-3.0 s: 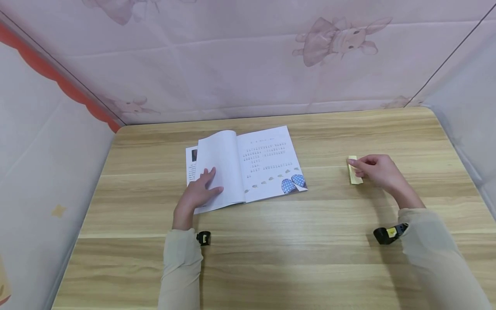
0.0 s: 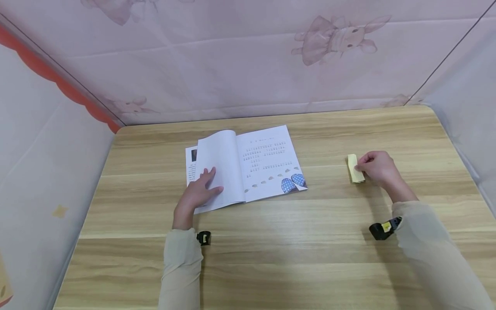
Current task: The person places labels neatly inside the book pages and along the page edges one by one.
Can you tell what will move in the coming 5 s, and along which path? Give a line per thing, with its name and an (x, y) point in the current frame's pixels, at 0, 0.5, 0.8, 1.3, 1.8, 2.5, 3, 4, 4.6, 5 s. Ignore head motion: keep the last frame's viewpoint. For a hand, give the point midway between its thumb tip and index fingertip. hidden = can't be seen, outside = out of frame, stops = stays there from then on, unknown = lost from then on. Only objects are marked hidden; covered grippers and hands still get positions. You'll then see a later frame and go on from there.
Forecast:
yellow sticky label strip: (356, 168) (358, 167) (360, 167) (359, 167) (359, 166) (360, 164) (350, 162) (327, 161) (319, 156) (314, 156)
right hand: (353, 167) (355, 167) (357, 166) (356, 165) (356, 164) (357, 161) (346, 159) (324, 159) (316, 154) (310, 155)

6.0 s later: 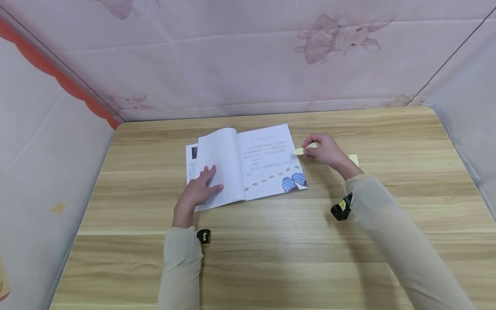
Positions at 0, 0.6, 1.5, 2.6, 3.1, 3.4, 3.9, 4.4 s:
right hand: (300, 150) (299, 151) (297, 147) (295, 144) (294, 144) (295, 144) (295, 144) (297, 133)

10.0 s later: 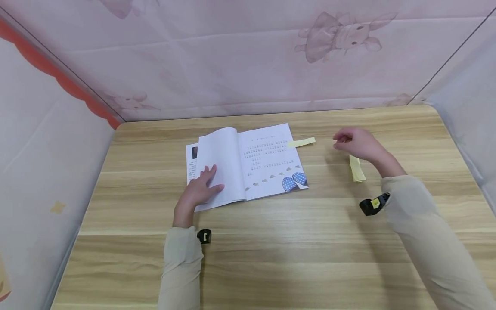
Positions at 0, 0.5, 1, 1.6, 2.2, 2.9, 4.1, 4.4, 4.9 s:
right hand: (330, 142) (350, 152) (355, 162) (354, 165) stops

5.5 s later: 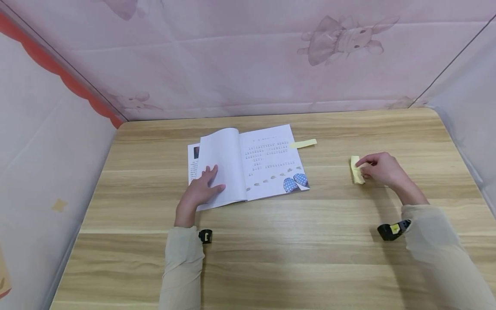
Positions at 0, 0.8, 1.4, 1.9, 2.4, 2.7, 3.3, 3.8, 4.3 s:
yellow sticky label strip: (357, 170) (360, 167) (360, 164) stops

